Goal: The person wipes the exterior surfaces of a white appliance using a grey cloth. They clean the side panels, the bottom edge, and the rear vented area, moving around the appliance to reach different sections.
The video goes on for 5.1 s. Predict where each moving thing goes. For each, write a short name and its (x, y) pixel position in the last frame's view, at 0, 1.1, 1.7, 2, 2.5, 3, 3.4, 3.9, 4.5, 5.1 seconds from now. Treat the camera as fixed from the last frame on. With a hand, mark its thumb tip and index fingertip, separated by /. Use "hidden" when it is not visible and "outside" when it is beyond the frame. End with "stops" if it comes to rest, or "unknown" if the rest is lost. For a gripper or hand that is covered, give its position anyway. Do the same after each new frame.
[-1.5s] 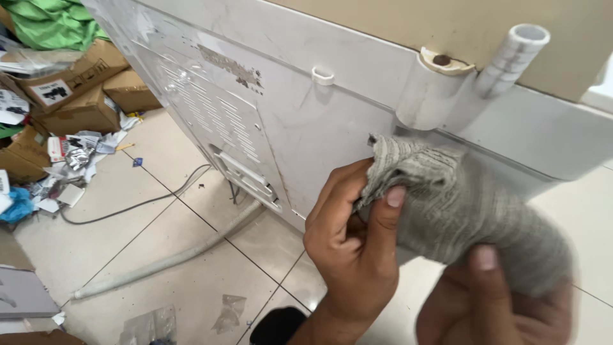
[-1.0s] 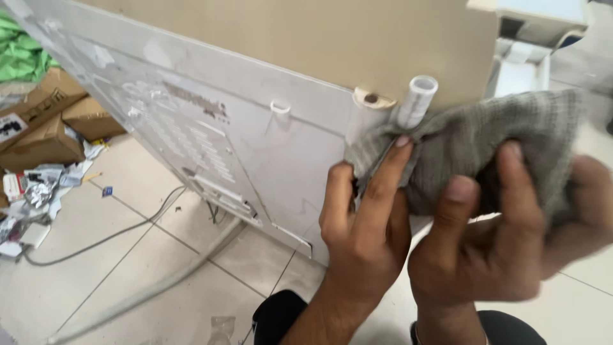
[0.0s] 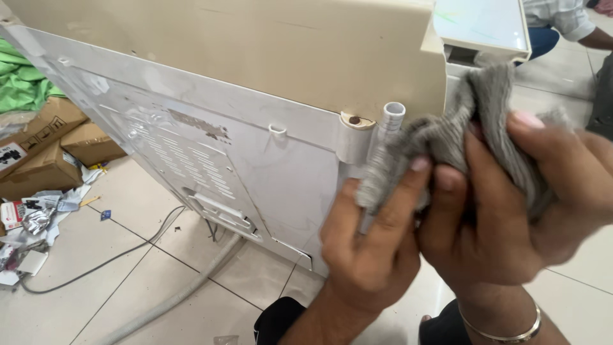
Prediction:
grey cloth: (460, 139) (400, 108) (354, 73) (363, 92) (373, 96) (315, 93) (246, 60) (320, 48) (320, 55) (113, 31)
left hand: (396, 191)/(409, 161) (363, 162)/(373, 122) (325, 151)/(330, 110) (333, 147)/(340, 115) (324, 118)/(333, 80) (254, 96)/(261, 72) (212, 88)/(205, 57) (279, 91)/(277, 52) (284, 106)/(283, 103) (110, 74)/(92, 48)
right hand: (430, 141)/(460, 119) (378, 137)/(445, 68) (337, 114)/(343, 71) (360, 126)/(379, 83) (344, 151)/(397, 102) (308, 140)/(344, 108) (246, 94)/(265, 59) (326, 78)/(366, 42) (322, 88)/(336, 55) (114, 64)/(104, 25)

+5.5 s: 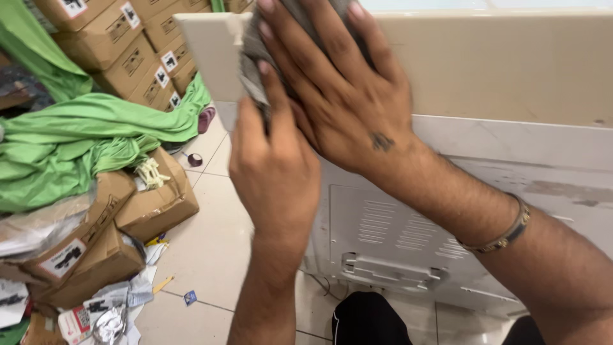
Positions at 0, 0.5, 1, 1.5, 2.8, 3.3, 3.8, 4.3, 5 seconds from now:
grey cloth: (278, 38) (238, 57) (209, 52) (199, 43) (258, 96) (347, 148) (531, 216) (512, 256) (496, 242)
left hand: (287, 114)/(268, 70) (250, 135)/(237, 96) (225, 124)/(211, 91) (198, 92)/(189, 35) (269, 147)/(254, 121) (365, 179)/(346, 155) (504, 239)/(506, 218) (491, 264)/(498, 250) (488, 260)/(495, 240)
right hand: (295, 91)/(281, 35) (245, 118)/(221, 77) (204, 105)/(183, 59) (221, 53)/(215, 2) (289, 131)/(280, 107) (369, 170)/(372, 155) (549, 240)/(559, 230) (510, 271)/(530, 254) (500, 253)/(513, 237)

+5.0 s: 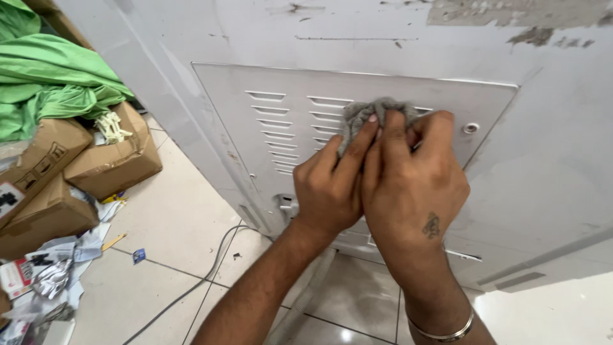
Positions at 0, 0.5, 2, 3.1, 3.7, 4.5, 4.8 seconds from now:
grey cloth: (375, 120) (377, 132) (371, 152) (379, 170) (379, 180) (385, 186) (375, 187)
left hand: (373, 150)/(374, 117) (373, 159)/(377, 124) (372, 181)/(369, 152) (380, 194)/(377, 171) (372, 204)/(373, 184) (380, 210)/(382, 186) (375, 207)/(375, 182)
right hand: (379, 133)/(390, 106) (386, 145)/(389, 128) (389, 175)/(384, 153) (392, 190)/(386, 165) (391, 193)/(389, 175) (393, 195)/(395, 179) (382, 197)/(383, 181)

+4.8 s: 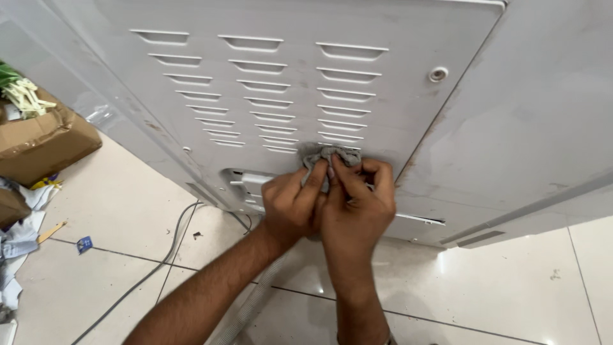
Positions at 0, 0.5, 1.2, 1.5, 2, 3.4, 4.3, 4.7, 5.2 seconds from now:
grey cloth: (330, 161) (344, 161) (335, 167) (332, 160) (296, 164) (240, 170) (239, 159) (231, 159) (231, 152)
left hand: (332, 185)/(331, 155) (334, 186)/(337, 160) (329, 184)/(328, 158) (319, 184)/(320, 159) (283, 184)/(283, 163) (232, 199)/(228, 167) (241, 193)/(231, 162) (231, 189)/(225, 159) (233, 178)/(225, 151)
right hand: (339, 172)/(339, 154) (350, 171)/(353, 159) (337, 172)/(343, 163) (334, 169)/(341, 161) (299, 175)/(302, 164) (251, 190)/(243, 168) (244, 177)/(240, 157) (241, 171)/(229, 151) (240, 160)/(230, 139)

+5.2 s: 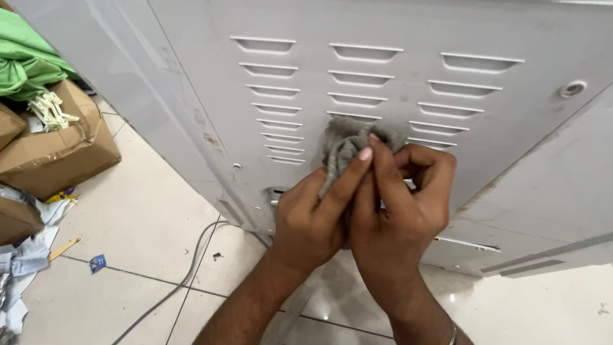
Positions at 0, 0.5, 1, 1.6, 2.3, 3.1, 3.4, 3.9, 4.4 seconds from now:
grey cloth: (359, 144) (351, 123) (354, 110) (348, 83) (346, 72) (200, 55) (260, 87) (255, 98) (258, 103)
left hand: (349, 176)/(359, 142) (344, 162)/(353, 129) (343, 148)/(353, 109) (339, 139)/(334, 98) (339, 122)/(338, 71) (207, 89)/(200, 47) (253, 129)/(246, 82) (261, 136)/(253, 91) (256, 138)/(253, 96)
right hand: (366, 155)/(369, 128) (360, 140)/(360, 116) (362, 126)/(358, 107) (360, 110)/(355, 81) (364, 88)/(357, 61) (226, 54)/(221, 25) (260, 90)/(253, 67) (252, 102)/(244, 75) (258, 107)/(252, 86)

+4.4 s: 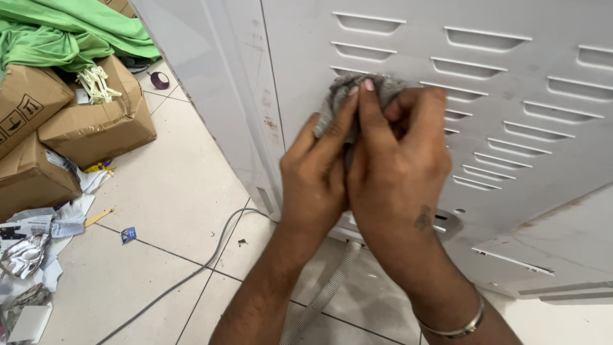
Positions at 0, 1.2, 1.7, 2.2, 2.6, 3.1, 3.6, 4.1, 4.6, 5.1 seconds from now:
grey cloth: (356, 101) (366, 117) (329, 128) (354, 152) (321, 140) (344, 157) (336, 167) (356, 171) (428, 177) (464, 157)
left hand: (340, 135)/(348, 93) (344, 158)/(355, 118) (318, 153)/(325, 121) (349, 169)/(347, 139) (328, 160)/(325, 133) (338, 176)/(341, 150) (336, 182)/(335, 159) (348, 190)/(348, 165) (405, 186)/(423, 163) (413, 160)/(470, 114)
right hand: (362, 105)/(363, 83) (375, 140)/(378, 102) (338, 141)/(342, 110) (357, 167)/(358, 134) (330, 156)/(338, 127) (351, 177)/(353, 147) (345, 181)/(346, 155) (359, 188)/(362, 164) (423, 200)/(446, 189) (496, 178)/(518, 172)

